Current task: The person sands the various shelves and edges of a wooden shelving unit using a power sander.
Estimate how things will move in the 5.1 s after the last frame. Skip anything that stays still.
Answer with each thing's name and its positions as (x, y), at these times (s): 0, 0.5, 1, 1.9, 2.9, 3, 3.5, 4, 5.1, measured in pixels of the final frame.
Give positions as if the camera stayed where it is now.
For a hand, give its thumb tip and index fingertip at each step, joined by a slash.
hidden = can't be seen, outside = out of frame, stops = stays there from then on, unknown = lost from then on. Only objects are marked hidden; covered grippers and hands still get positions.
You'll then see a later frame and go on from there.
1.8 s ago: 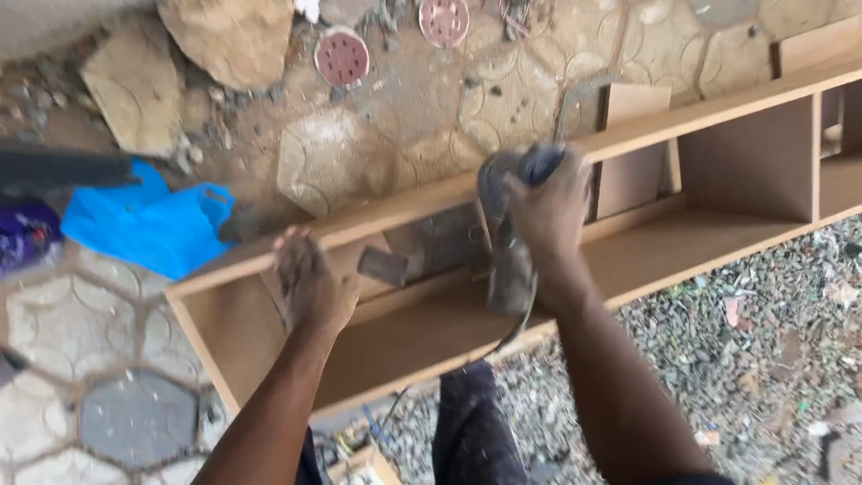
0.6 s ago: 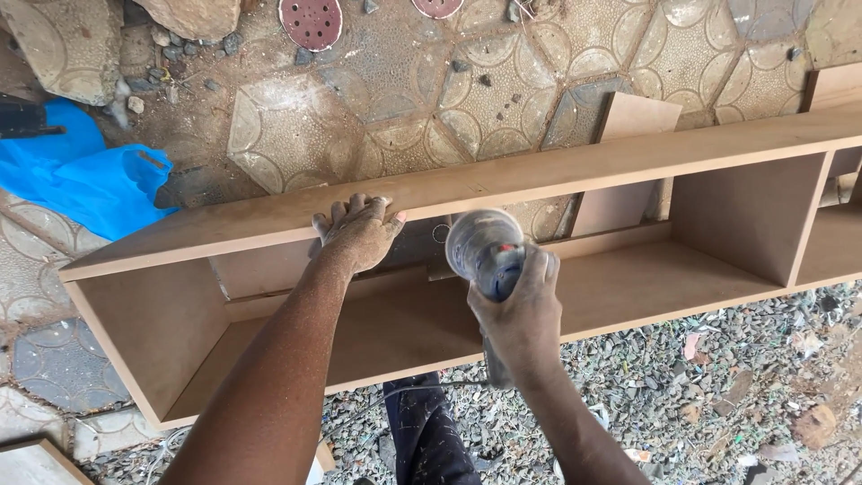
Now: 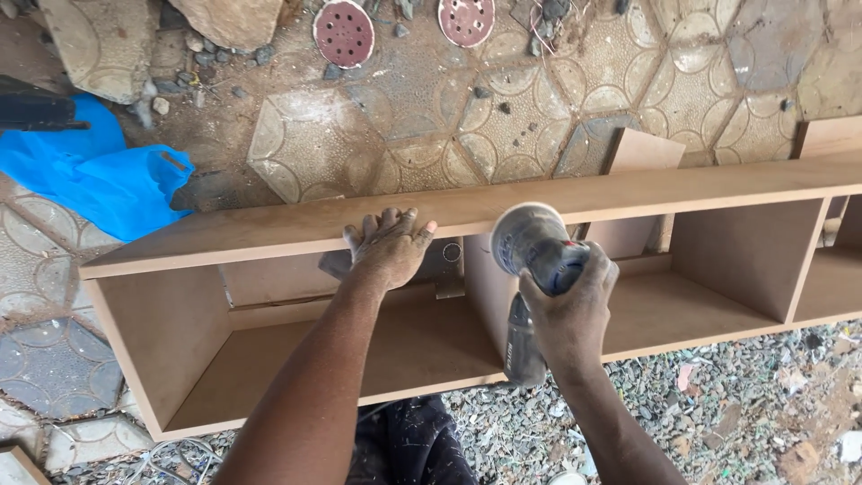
blue and black power sander: (536, 259) (517, 192) (498, 169) (516, 185) (489, 172) (506, 174) (504, 185) (496, 169) (451, 173)
left hand: (432, 214)/(413, 213) (436, 178)/(416, 192) (448, 174)/(415, 183) (426, 183)/(413, 173) (418, 187)/(408, 177) (418, 186)/(408, 176) (421, 188)/(409, 175) (418, 186)/(405, 174) (236, 200)/(241, 208)
right hand: (522, 279)/(582, 248) (492, 155)/(504, 134) (471, 137)/(480, 138) (492, 152)/(494, 130) (468, 149)/(477, 138) (485, 155)/(490, 137) (490, 165)/(484, 132) (483, 148)/(491, 146) (428, 157)/(446, 148)

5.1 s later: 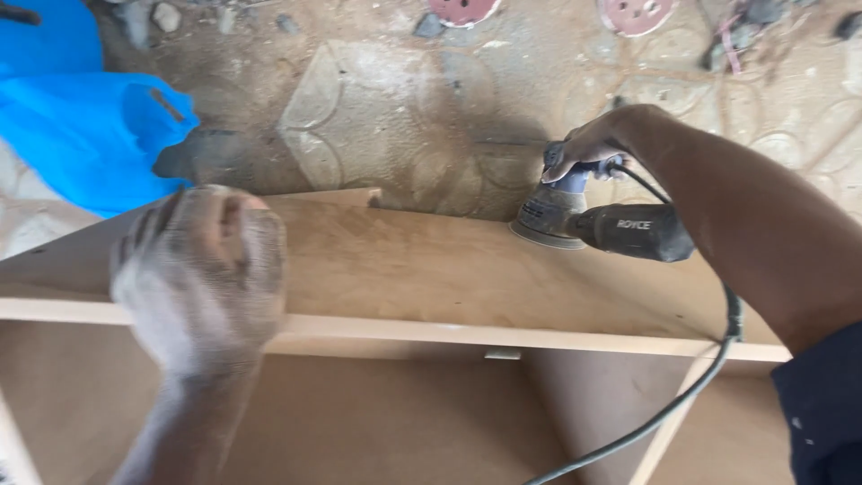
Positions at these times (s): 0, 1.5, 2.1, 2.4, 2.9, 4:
blue and black power sander: (566, 209) (378, 179) (303, 238) (279, 190) (202, 167) (102, 189)
left hand: (244, 208)/(250, 223) (216, 238)/(245, 251) (21, 302)/(8, 310) outside/(34, 294) outside/(38, 304) outside
right hand: (544, 181)/(562, 170) (337, 155)/(365, 128) (241, 197)/(280, 114) (238, 140)/(260, 87) (129, 137)/(186, 85) (16, 138)/(62, 74)

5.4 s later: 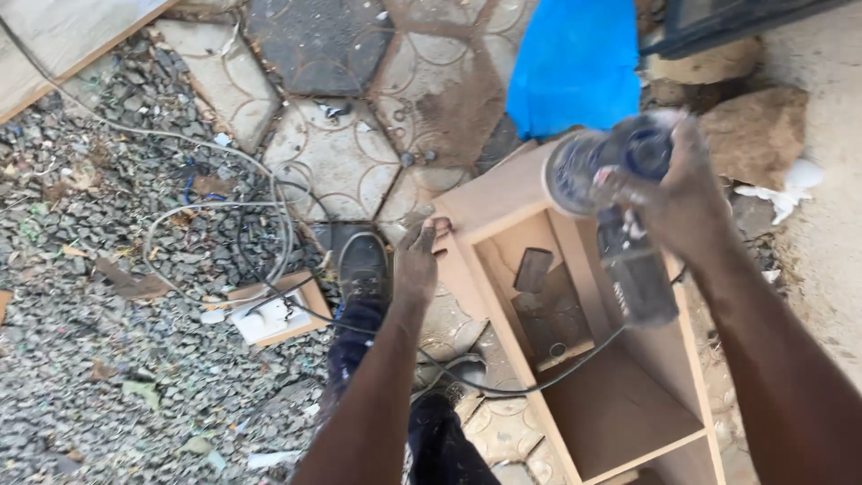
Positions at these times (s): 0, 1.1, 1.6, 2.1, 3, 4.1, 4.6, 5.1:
blue and black power sander: (617, 189) (414, 187) (429, 174) (438, 171) (407, 191) (403, 182) (401, 203) (418, 201)
left hand: (427, 220)/(449, 221) (415, 159)/(419, 149) (436, 148)/(441, 140) (445, 144)/(443, 139) (415, 172)/(412, 166) (411, 152)/(408, 155) (404, 168)/(406, 178) (424, 180)/(426, 171)
right hand: (605, 168)/(646, 129) (471, 284)/(474, 300) (522, 103)/(547, 97) (512, 90)/(538, 91) (499, 106)/(530, 104) (505, 134)/(532, 125) stops

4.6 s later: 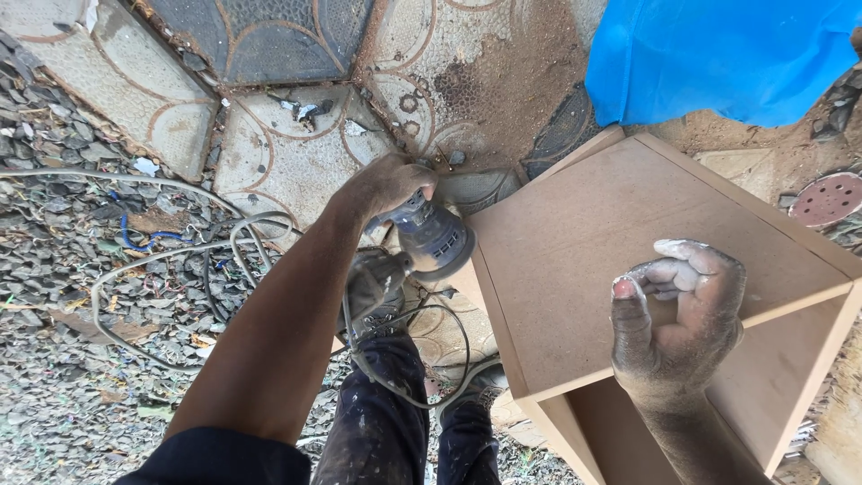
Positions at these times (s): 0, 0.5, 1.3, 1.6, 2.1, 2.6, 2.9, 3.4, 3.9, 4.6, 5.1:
blue and black power sander: (423, 240) (447, 242) (505, 255) (495, 260) (520, 285) (471, 334) (603, 278) (576, 185) (570, 170) (634, 196) (612, 161)
left hand: (425, 187)/(427, 200) (455, 208)/(457, 194) (531, 198)/(516, 191) (504, 212)/(502, 199) (551, 235)/(539, 212) (458, 285)/(467, 287) (624, 229)/(621, 207) (569, 137)/(590, 146) (566, 129)/(578, 129) (651, 148)/(636, 130) (618, 109)/(615, 111)
right hand: (623, 280)/(669, 250) (620, 288)/(667, 253) (644, 282)/(691, 251) (666, 276)/(723, 244) (686, 297)/(742, 239) (748, 335)/(709, 307) (850, 219)/(833, 236) (803, 233)/(772, 231) (833, 223)/(786, 216) outside outside

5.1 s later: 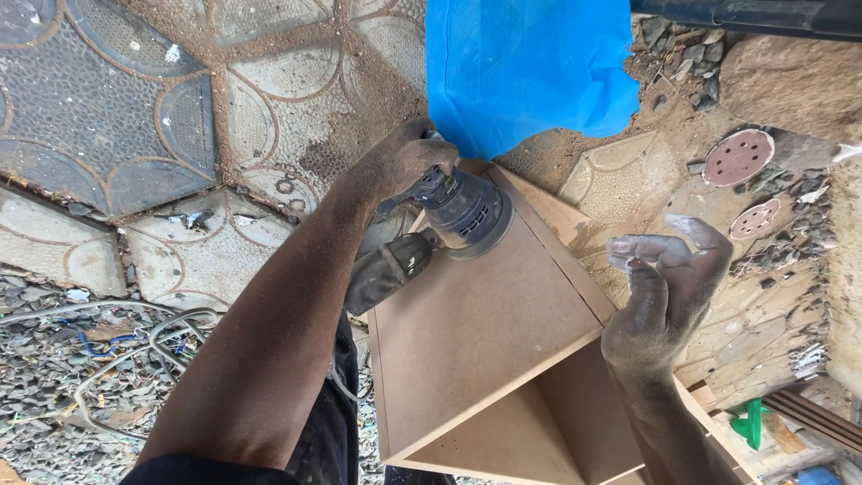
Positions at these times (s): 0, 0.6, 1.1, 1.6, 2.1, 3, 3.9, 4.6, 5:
blue and black power sander: (453, 213) (510, 289) (516, 276) (510, 275) (527, 294) (497, 420) (681, 336) outside outside
left hand: (446, 166)/(441, 169) (515, 246)/(500, 222) (524, 232)/(497, 203) (508, 257)/(477, 228) (528, 251)/(505, 221) (475, 390)/(451, 376) (764, 309)/(736, 307) outside/(714, 434) outside/(756, 473)
right hand: (637, 272)/(672, 226) (681, 275)/(724, 234) (685, 276)/(729, 234) (702, 272)/(738, 237) (711, 283)/(754, 244) (810, 356)/(781, 313) outside outside outside

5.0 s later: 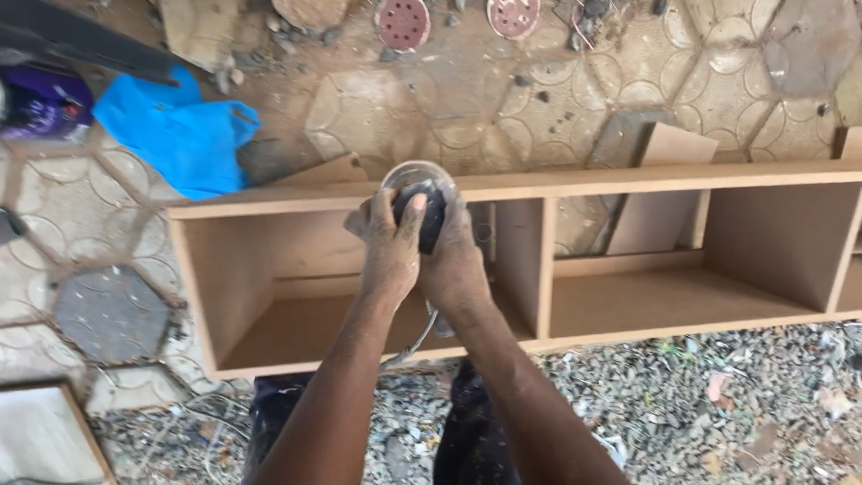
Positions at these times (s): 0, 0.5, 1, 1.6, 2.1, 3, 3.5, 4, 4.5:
blue and black power sander: (420, 209) (611, 222) (589, 274) (573, 316) (546, 299) (561, 254) (552, 212) (726, 175) (718, 173)
left hand: (419, 196)/(402, 193) (633, 218)/(601, 212) (632, 285)/(604, 271) (497, 268)/(479, 267) (465, 298)/(455, 296) (432, 325)/(433, 318) (468, 307)/(454, 296) (536, 215)/(513, 198) (640, 168)/(604, 161)
right hand: (399, 249)/(440, 182) (608, 238)/(627, 205) (597, 285)/(636, 280) (606, 310)/(619, 324) (527, 349)/(536, 300) (539, 277)/(588, 238) (540, 198)/(580, 176) (739, 149)/(788, 138) (706, 143)/(715, 120)

